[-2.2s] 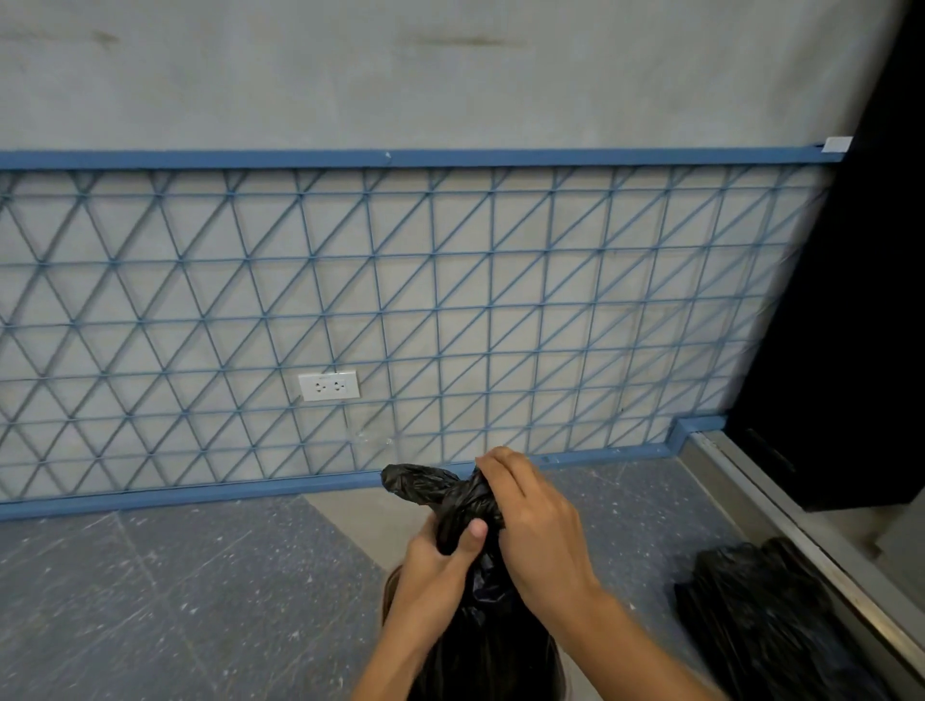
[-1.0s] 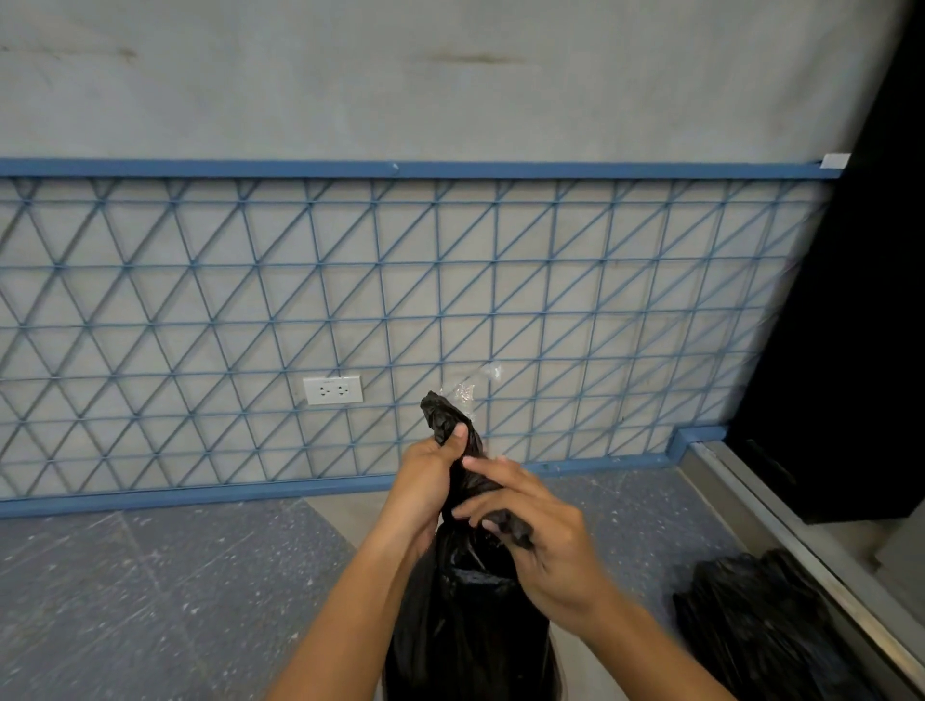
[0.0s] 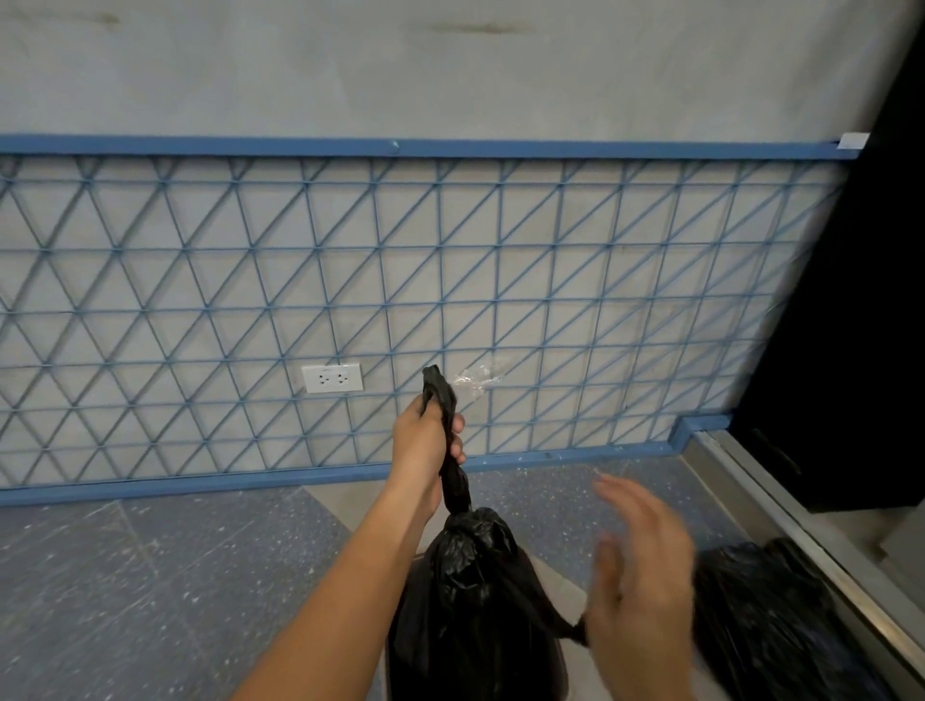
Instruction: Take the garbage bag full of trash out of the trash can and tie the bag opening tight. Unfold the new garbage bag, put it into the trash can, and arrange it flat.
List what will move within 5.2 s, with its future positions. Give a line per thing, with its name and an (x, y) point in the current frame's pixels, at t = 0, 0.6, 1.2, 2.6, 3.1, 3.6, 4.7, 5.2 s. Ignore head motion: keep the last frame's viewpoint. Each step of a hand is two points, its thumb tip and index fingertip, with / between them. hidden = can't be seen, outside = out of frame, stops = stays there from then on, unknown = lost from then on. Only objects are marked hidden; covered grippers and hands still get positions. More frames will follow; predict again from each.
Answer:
filled black garbage bag: (471, 614) (467, 606) (475, 637) (181, 492) (168, 674) (183, 636) hidden hidden
empty black garbage bag: (783, 624) (783, 624) (783, 624) (783, 624) (783, 624) (783, 624) (828, 620) (794, 632)
left hand: (437, 404)/(459, 400) (342, 408)/(357, 404) (498, 600)/(488, 534) (180, 363)/(166, 313) (220, 614)/(198, 561) (259, 655)/(249, 605) (757, 604)/(745, 576) (795, 687)/(761, 652)
right hand: (604, 529)/(586, 479) (521, 547)/(511, 554) (520, 564)/(489, 528) (188, 381)/(173, 302) (246, 596)/(201, 563) (275, 673)/(269, 638) (808, 604)/(797, 587) (806, 655)/(827, 624)

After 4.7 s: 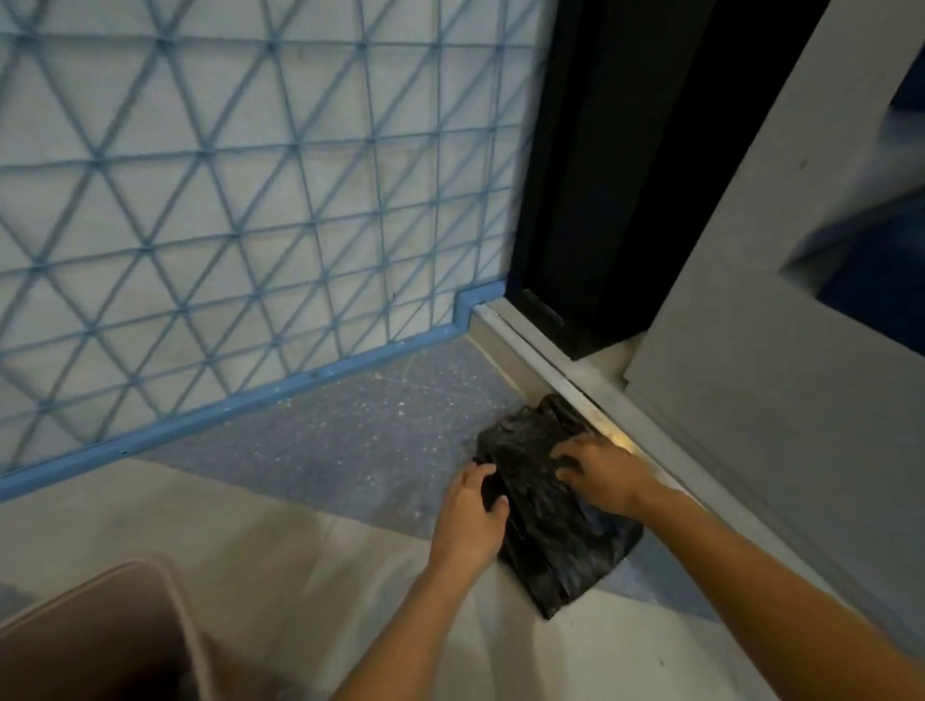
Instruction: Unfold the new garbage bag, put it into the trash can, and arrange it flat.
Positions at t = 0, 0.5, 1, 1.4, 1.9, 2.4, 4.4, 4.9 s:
empty black garbage bag: (556, 503) (530, 511) (496, 512) (488, 482) (522, 344) outside hidden hidden
left hand: (503, 495)/(495, 464) (559, 538)/(534, 513) (510, 507)/(499, 518) (456, 492)/(445, 469) (356, 59)/(368, 50) unknown
right hand: (555, 470)/(548, 453) (570, 499)/(587, 462) (538, 511)/(530, 490) (498, 550)/(481, 522) unknown

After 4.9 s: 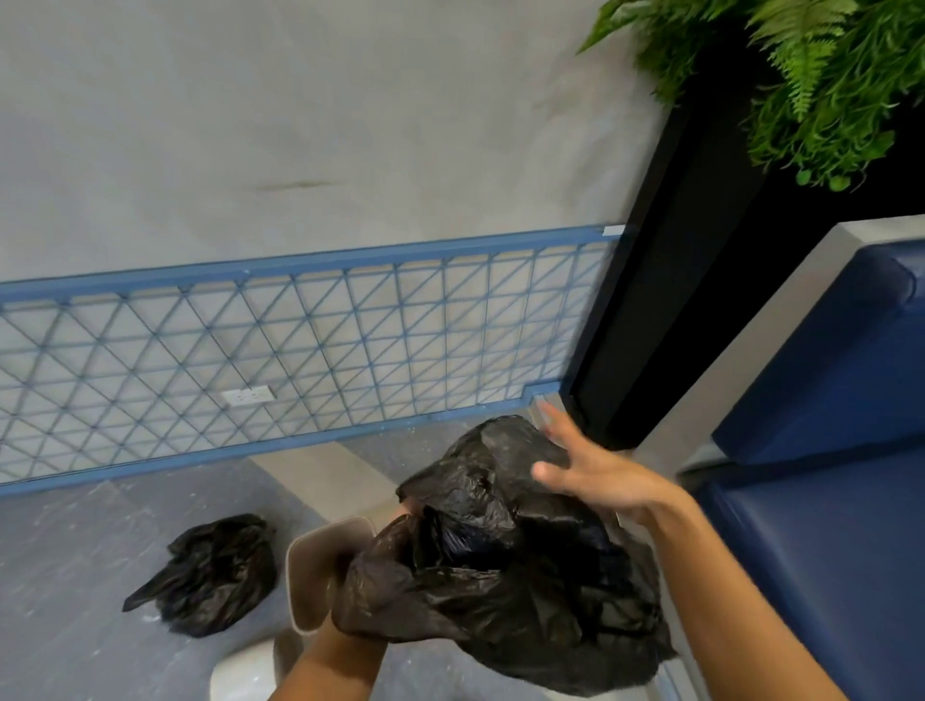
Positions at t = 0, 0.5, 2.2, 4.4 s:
empty black garbage bag: hidden (456, 556) (442, 552) (496, 550)
right hand: (527, 464)/(531, 402) (519, 451)/(508, 475) (574, 510)/(533, 516) (608, 527)/(576, 523)

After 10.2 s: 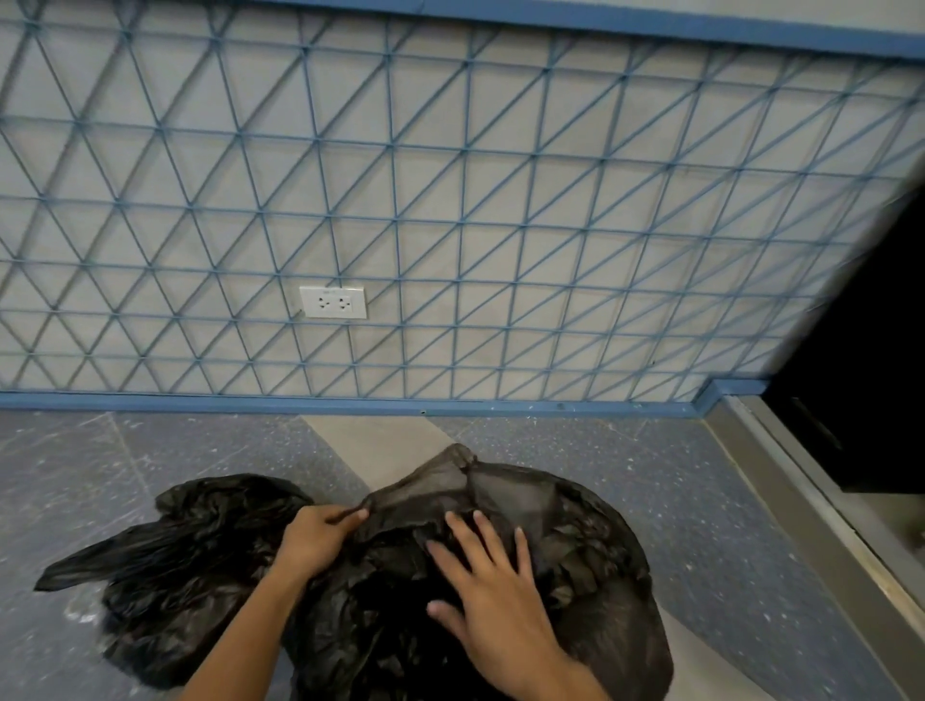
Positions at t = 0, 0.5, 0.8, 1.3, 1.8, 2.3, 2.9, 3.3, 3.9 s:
empty black garbage bag: (474, 585) (467, 571) (482, 571) (484, 564) (476, 564) (453, 561) (456, 574) (443, 600) (472, 611)
left hand: (366, 515)/(364, 536) (327, 458)/(321, 458) (448, 492)/(434, 488) (411, 453)/(403, 469) (330, 567)/(334, 593) (498, 602)/(517, 550) (494, 669)/(509, 617) (461, 646)/(481, 618) (515, 624)/(506, 615)
right hand: (432, 604)/(432, 555) (436, 618)/(430, 560) (428, 634)/(408, 561) (429, 627)/(420, 580) (430, 655)/(394, 599) (519, 530)/(509, 493) (557, 566)/(581, 515) (558, 575)/(579, 545) (570, 631)/(572, 621)

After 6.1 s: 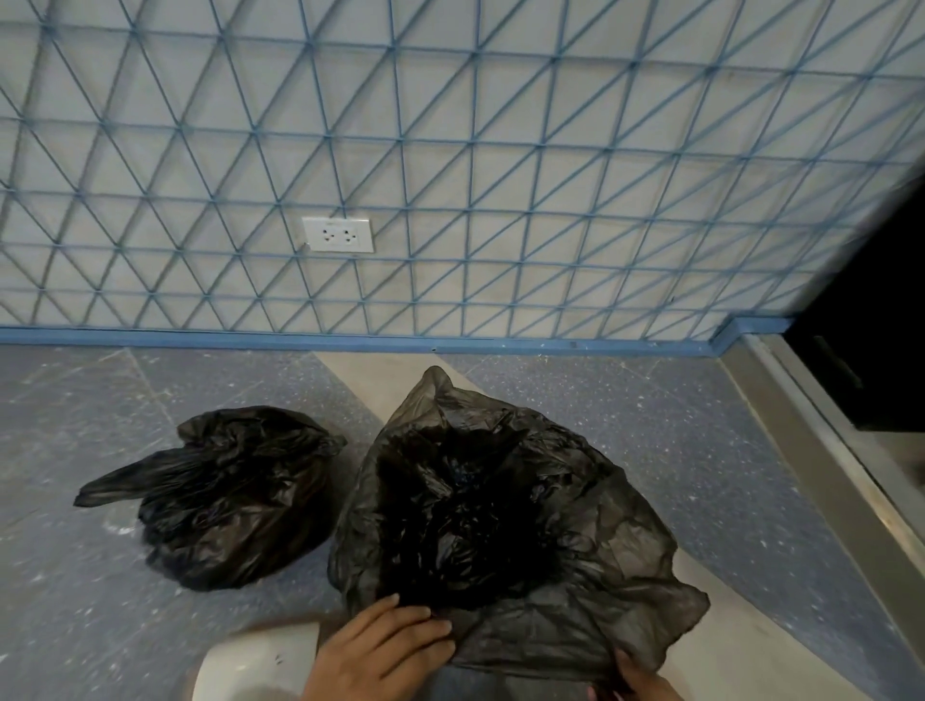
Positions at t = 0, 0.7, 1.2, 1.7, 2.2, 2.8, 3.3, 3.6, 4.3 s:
empty black garbage bag: (499, 528) (490, 533) (484, 538) (496, 515) (488, 525) (462, 534) (453, 518) (457, 508) (448, 527)

